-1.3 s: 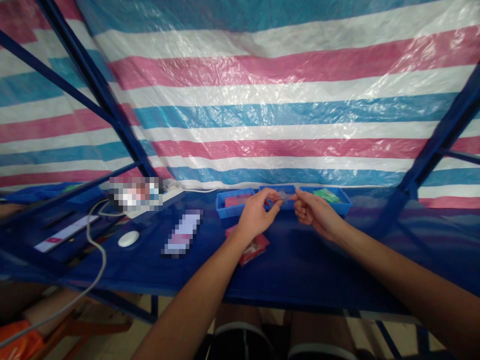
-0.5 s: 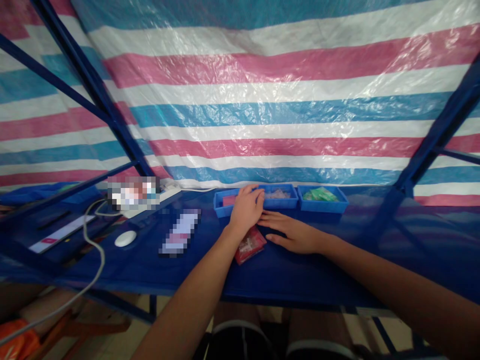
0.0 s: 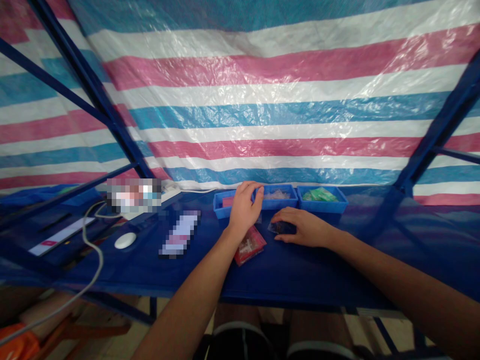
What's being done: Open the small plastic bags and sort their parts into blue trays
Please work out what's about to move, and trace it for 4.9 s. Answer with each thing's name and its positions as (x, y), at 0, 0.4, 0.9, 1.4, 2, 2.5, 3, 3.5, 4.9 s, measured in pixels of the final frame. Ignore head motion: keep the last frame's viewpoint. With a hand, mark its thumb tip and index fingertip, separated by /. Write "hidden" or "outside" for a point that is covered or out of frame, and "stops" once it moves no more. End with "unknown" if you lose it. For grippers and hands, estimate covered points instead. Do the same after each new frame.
small clear plastic bag of parts: (276, 228) (283, 211) (282, 208) (283, 208) (284, 208) (284, 208) (281, 205) (283, 201) (278, 195)
left hand: (262, 189)/(266, 188) (280, 205)/(284, 196) (283, 208)/(280, 195) (280, 216)/(283, 199) (283, 218)/(288, 198) (282, 214)/(283, 189) (286, 211)/(287, 194) (282, 206)/(285, 202) (270, 194)/(272, 189)
right hand: (279, 238)/(272, 227) (283, 218)/(277, 215) (284, 207)/(287, 199) (282, 212)/(282, 205) (285, 216)/(283, 206) (284, 213)/(283, 201) (286, 205)/(285, 200) (289, 197)/(289, 207) (288, 197)/(280, 194)

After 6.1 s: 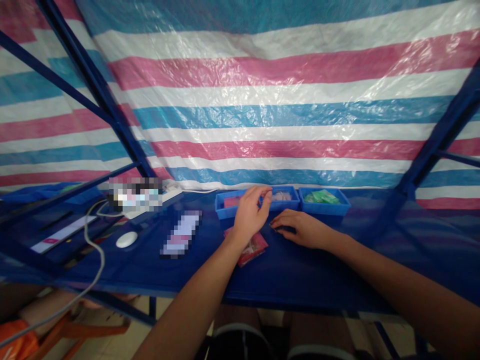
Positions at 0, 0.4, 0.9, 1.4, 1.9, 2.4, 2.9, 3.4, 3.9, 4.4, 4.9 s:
small clear plastic bag of parts: (275, 228) (280, 223) (284, 209) (284, 207) (283, 207) (285, 208) (283, 207) (287, 207) (284, 204) (286, 204) (282, 201)
left hand: (271, 194)/(274, 191) (285, 206)/(287, 202) (284, 205)/(286, 200) (283, 209)/(284, 204) (283, 207)/(281, 206) (285, 210)/(285, 205) (285, 208)/(282, 200) (287, 215)/(287, 202) (285, 209)/(283, 201) (285, 206)/(285, 200) (279, 204)/(279, 196)
right hand: (280, 233)/(269, 232) (282, 225)/(278, 222) (284, 215)/(280, 211) (286, 207)/(287, 201) (286, 207)/(286, 202) (287, 207)/(287, 203) (285, 213)/(285, 205) (288, 210)/(288, 203) (287, 207)/(286, 206) (285, 211)/(286, 210) (286, 206)/(286, 204)

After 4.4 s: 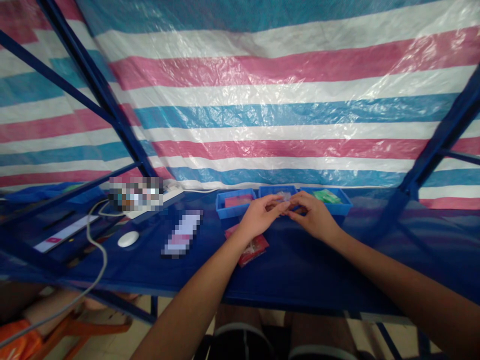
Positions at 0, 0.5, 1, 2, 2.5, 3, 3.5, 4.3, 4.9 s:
small clear plastic bag of parts: (287, 204) (283, 200) (278, 197) hidden hidden hidden hidden hidden hidden
red plastic bag of parts: (253, 245) (253, 245) (253, 245) (288, 215) (283, 210) (285, 206) (281, 206) (282, 207) (292, 199)
left hand: (286, 205)/(286, 200) (280, 204)/(279, 195) (271, 193)/(270, 185) (287, 203)/(291, 201) (282, 204)/(281, 194) (278, 205)/(276, 192) (280, 205)/(277, 199) (278, 204)/(280, 201) (296, 222)/(297, 204)
right hand: (286, 211)/(287, 210) (286, 206)/(287, 204) (281, 206)/(278, 197) (295, 201)/(297, 208) (294, 197)/(297, 204) (287, 205)/(290, 199) (288, 205)/(292, 198) (295, 195)/(295, 191) (299, 193)/(300, 195)

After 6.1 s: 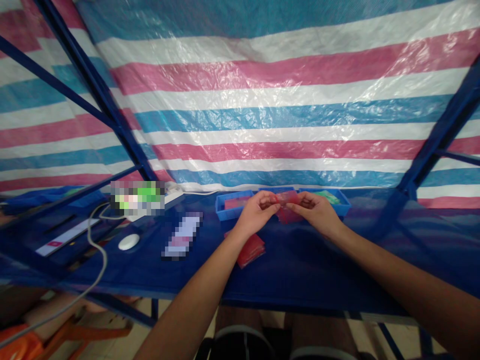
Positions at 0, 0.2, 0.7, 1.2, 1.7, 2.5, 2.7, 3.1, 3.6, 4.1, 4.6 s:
red plastic bag of parts: (289, 207) (288, 205) (270, 193) (239, 199) (234, 203) stops
red plastic bag of parts: (251, 248) (251, 248) (251, 248) (251, 248) (251, 248) (249, 242) (254, 236) (282, 214) (283, 213) (282, 210) (287, 205)
left hand: (283, 206)/(278, 199) (281, 205)/(278, 195) (264, 195)/(264, 191) (230, 197)/(235, 195) (239, 198)/(241, 198) (260, 194)/(262, 197) (264, 195)/(269, 199) (282, 210)/(279, 205) (281, 212)/(277, 211) (280, 211)/(277, 208) (280, 211)/(281, 207)
right hand: (289, 206)/(290, 203) (290, 204)/(294, 203) (286, 213)/(286, 207) (287, 212)/(286, 214) (274, 250)/(259, 227) (268, 257)/(254, 243) (273, 239)/(266, 241) (289, 202)/(286, 198) (286, 210)/(286, 202) (288, 207)/(288, 204) (288, 204)/(295, 205)

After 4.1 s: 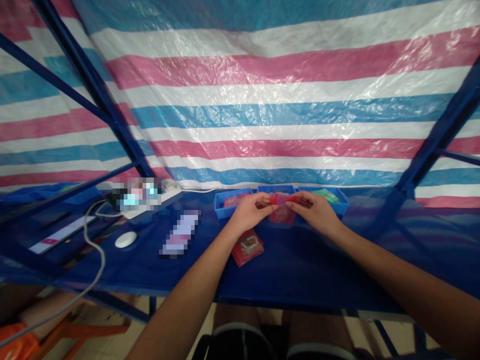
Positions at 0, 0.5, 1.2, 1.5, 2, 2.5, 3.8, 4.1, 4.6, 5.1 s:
red plastic bag of parts: (281, 208) (286, 203) (280, 205) (281, 202) (278, 204) (247, 190) (233, 199) stops
small clear plastic bag of parts: hidden hidden hidden hidden hidden hidden (269, 227) (270, 229) (277, 206) (280, 205)
left hand: (279, 209)/(276, 206) (279, 209)/(279, 205) (282, 208)/(281, 194) (282, 207)/(279, 191) (275, 203)/(273, 186) (239, 189)/(246, 186) (264, 196)/(266, 199) (271, 201)/(273, 204) (279, 208)/(279, 200) (281, 210)/(280, 201)
right hand: (286, 205)/(287, 203) (287, 203)/(294, 203) (285, 204)/(287, 197) (287, 204)/(284, 197) (285, 207)/(286, 201) (288, 199)/(290, 194) (271, 235)/(266, 231) (278, 232)/(269, 231) (281, 213)/(281, 205) (280, 212)/(283, 203)

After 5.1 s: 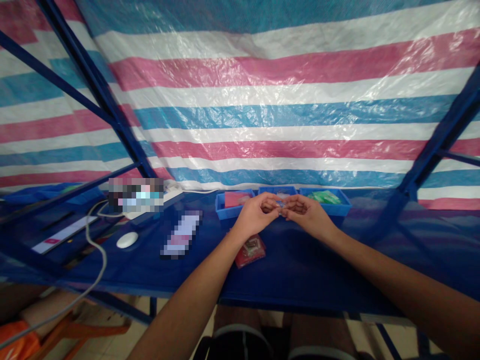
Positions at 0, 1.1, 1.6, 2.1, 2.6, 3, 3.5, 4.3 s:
small clear plastic bag of parts: (281, 206) (284, 202) (283, 203) (283, 204) (284, 208) (286, 204) (284, 204) (284, 195)
left hand: (283, 212)/(281, 202) (284, 210)/(282, 199) (282, 211)/(284, 197) (283, 211)/(286, 207) (283, 205)/(282, 198) (290, 221)/(290, 208) (288, 216)/(287, 198) (271, 196)/(268, 185)
right hand: (282, 213)/(284, 205) (285, 213)/(286, 204) (285, 207)/(288, 202) (287, 204)/(285, 203) (284, 208)/(287, 211) (289, 205)/(287, 202) (287, 204)/(290, 210) (292, 194)/(288, 191)

